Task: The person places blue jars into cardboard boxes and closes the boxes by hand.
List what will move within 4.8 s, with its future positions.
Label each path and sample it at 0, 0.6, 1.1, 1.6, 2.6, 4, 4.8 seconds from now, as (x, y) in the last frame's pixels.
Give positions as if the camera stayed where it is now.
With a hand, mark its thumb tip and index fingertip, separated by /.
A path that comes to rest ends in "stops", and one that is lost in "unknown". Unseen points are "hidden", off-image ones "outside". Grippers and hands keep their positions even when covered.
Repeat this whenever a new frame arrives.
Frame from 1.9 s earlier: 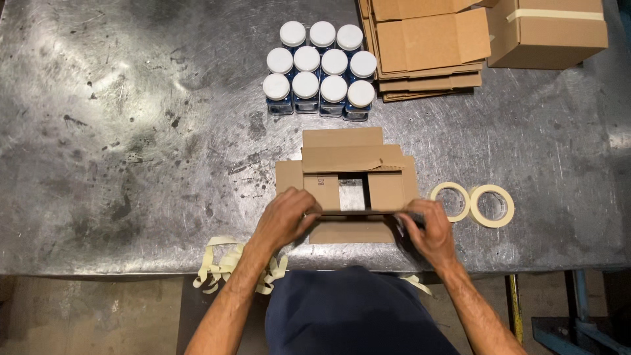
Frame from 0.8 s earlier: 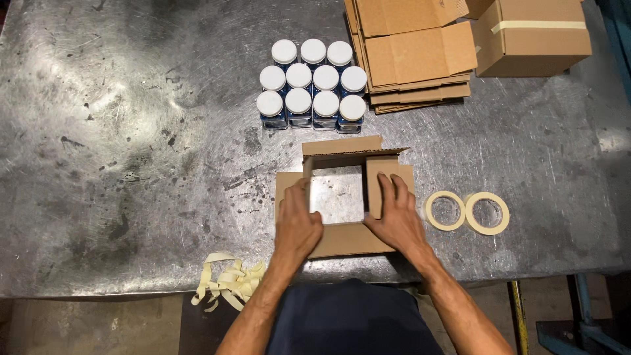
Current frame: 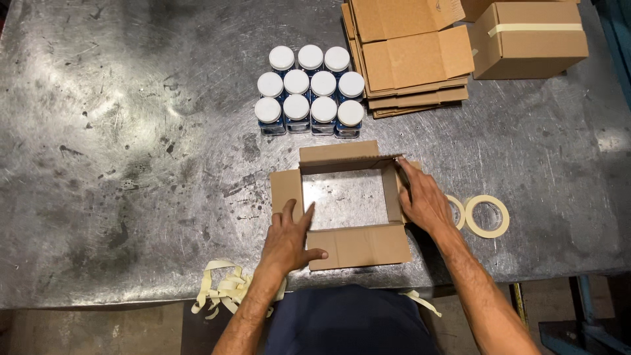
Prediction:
empty cardboard box: (347, 202) (345, 196) (345, 199) (353, 196) (349, 211) (341, 198) (348, 220)
left hand: (327, 258)/(308, 204) (322, 244)/(312, 232) (322, 243)/(303, 218) (286, 215)/(283, 199) (294, 269)/(316, 249) (339, 211)/(330, 182) (302, 219)/(263, 196)
right hand: (405, 189)/(399, 160) (386, 165)/(385, 151) (395, 164)/(404, 141) (438, 185)/(438, 172) (428, 225)/(423, 217) (357, 206)/(361, 181) (400, 208)/(407, 190)

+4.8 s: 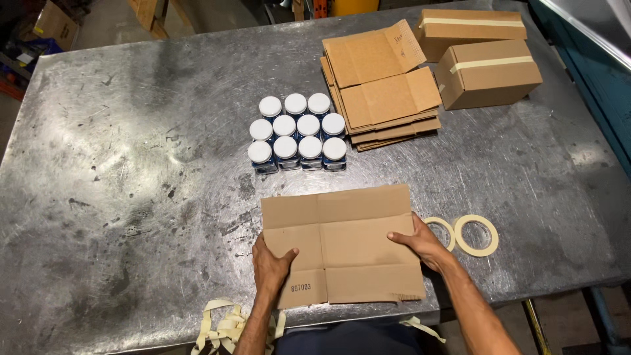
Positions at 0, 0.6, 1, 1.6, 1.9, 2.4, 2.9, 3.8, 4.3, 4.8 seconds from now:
empty cardboard box: (341, 247) (412, 160) (412, 92) (392, 75) (384, 74) stops
cardboard box with round stamp: (489, 74) (489, 74) (489, 74) (489, 74) (489, 74) (492, 91) (483, 168) (347, 204) stops
masking tape strip: (491, 62) (491, 62) (491, 62) (491, 62) (491, 62) (497, 80) (488, 158) (343, 202) stops
left hand: (298, 250)/(261, 231) (340, 177)/(293, 163) (389, 136)/(359, 112) (392, 123)/(398, 100) (451, 113)/(462, 98) (494, 116)/(454, 97) (479, 180)/(456, 168) (302, 226)/(299, 221) (304, 220)/(297, 205) (297, 206)/(299, 207)
right hand: (390, 232)/(395, 215) (461, 192)/(486, 179) (437, 128)/(453, 132) (402, 118)/(398, 138) (501, 105)/(490, 115) (529, 95)/(547, 99) (531, 176)/(530, 191) (378, 220)/(387, 202) (363, 222)/(380, 199) (359, 225)/(370, 204)

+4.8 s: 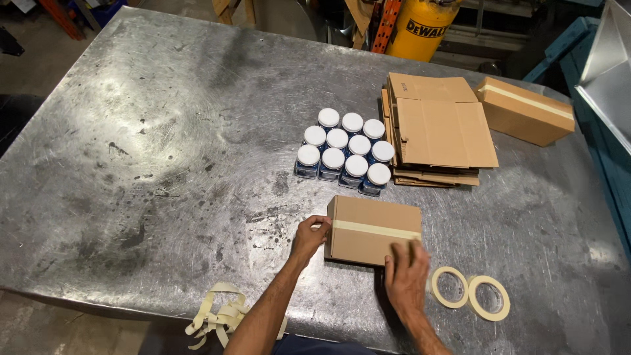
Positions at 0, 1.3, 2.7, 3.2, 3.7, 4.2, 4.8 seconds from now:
cardboard box with round stamp: (374, 232) (385, 237) stops
masking tape strip: (375, 230) (385, 233) (448, 216) (476, 225) (484, 235) (556, 209) (518, 192)
left hand: (329, 221)/(331, 222) (343, 219)/(350, 214) (443, 197)/(445, 192) (476, 206)/(479, 210) (499, 217)/(501, 218) (569, 200)/(556, 209) (517, 155)/(526, 157)
right hand: (386, 259)/(403, 241) (367, 280)/(366, 261) (364, 281)/(366, 262) (364, 275)/(366, 253) (363, 270)/(368, 253) (371, 269)/(374, 265) (366, 271)/(367, 250)

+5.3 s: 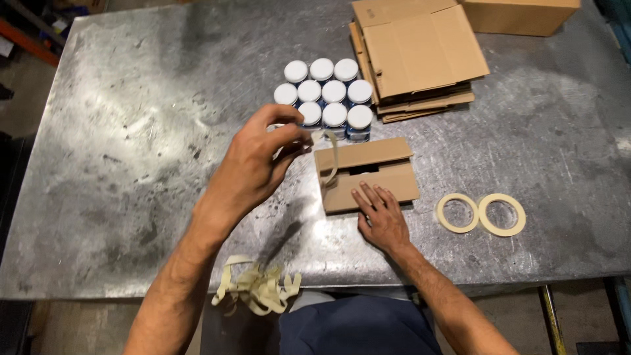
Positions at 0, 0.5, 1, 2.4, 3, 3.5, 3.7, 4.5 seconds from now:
masking tape strip: (331, 156) (235, 284) (223, 317) hidden hidden hidden hidden hidden
left hand: (300, 143)/(310, 135) (223, 252)/(229, 249) (246, 281)/(245, 280) (328, 212)/(322, 187) (319, 186)/(328, 179) (321, 194)/(324, 186) (323, 201)/(330, 190) (347, 171)/(325, 139)
right hand: (359, 213)/(350, 192) (362, 213)/(351, 192) (361, 211)/(351, 190) (428, 175)/(427, 169) (406, 184)/(405, 178) (413, 194)/(413, 181) (404, 214)/(403, 184) (393, 219)/(396, 176)

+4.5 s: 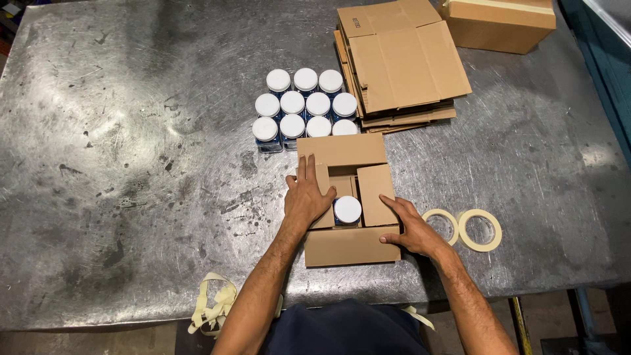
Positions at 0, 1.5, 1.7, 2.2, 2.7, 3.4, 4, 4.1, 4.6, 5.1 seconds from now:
cardboard box with round stamp: (347, 200) (352, 225) (352, 226) (350, 225) (354, 227) (351, 225) stops
blue jar with white lid: (347, 210) (347, 210) (347, 210) (353, 233) (318, 200) (271, 161) stops
left hand: (332, 191)/(309, 157) (334, 270)/(303, 216) (324, 251)/(309, 219) (352, 249)/(359, 216) (325, 222)/(324, 178) (269, 177)/(271, 143) (269, 171)/(262, 154) (272, 188)/(265, 176) (316, 239)/(312, 220) (326, 262)/(315, 261)
right hand: (379, 241)/(381, 196) (396, 234)/(396, 213) (401, 234)/(404, 215) (399, 233)/(405, 211) (402, 233)/(404, 213) (401, 231)/(405, 210) (411, 221)/(415, 203) (425, 212)/(435, 194) (400, 204)/(395, 184) (394, 189)/(383, 175)

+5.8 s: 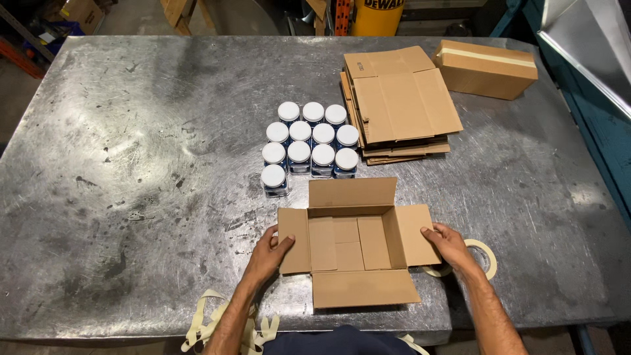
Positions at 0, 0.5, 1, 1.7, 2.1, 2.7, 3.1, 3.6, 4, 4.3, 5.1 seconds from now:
cardboard box with round stamp: (355, 242) (371, 240) (341, 247) (340, 241) (341, 241) (344, 240) (344, 240) (344, 242) (345, 243) (346, 243) (353, 240)
masking tape strip: hidden hidden (340, 232) (342, 235) (344, 235) (344, 235) (345, 235) (343, 236) (343, 237) (346, 236) (416, 191)
left hand: (291, 235)/(277, 225) (272, 246)/(283, 244) (268, 257)/(281, 256) (301, 265)/(292, 278) (300, 246)/(298, 234) (303, 247)/(302, 239) (300, 245)/(301, 236) (289, 242)/(289, 244) (279, 243)/(291, 232) (295, 245)/(297, 244) (428, 159)/(435, 154)
right hand: (422, 227)/(424, 224) (447, 239)/(451, 232) (405, 248)/(398, 244) (361, 282)/(354, 264) (367, 283)/(358, 264) (366, 284)/(357, 264) (366, 283)/(358, 264) (367, 283)/(358, 264) (362, 284)/(354, 265) (348, 284)/(341, 265) (350, 277)/(345, 262)

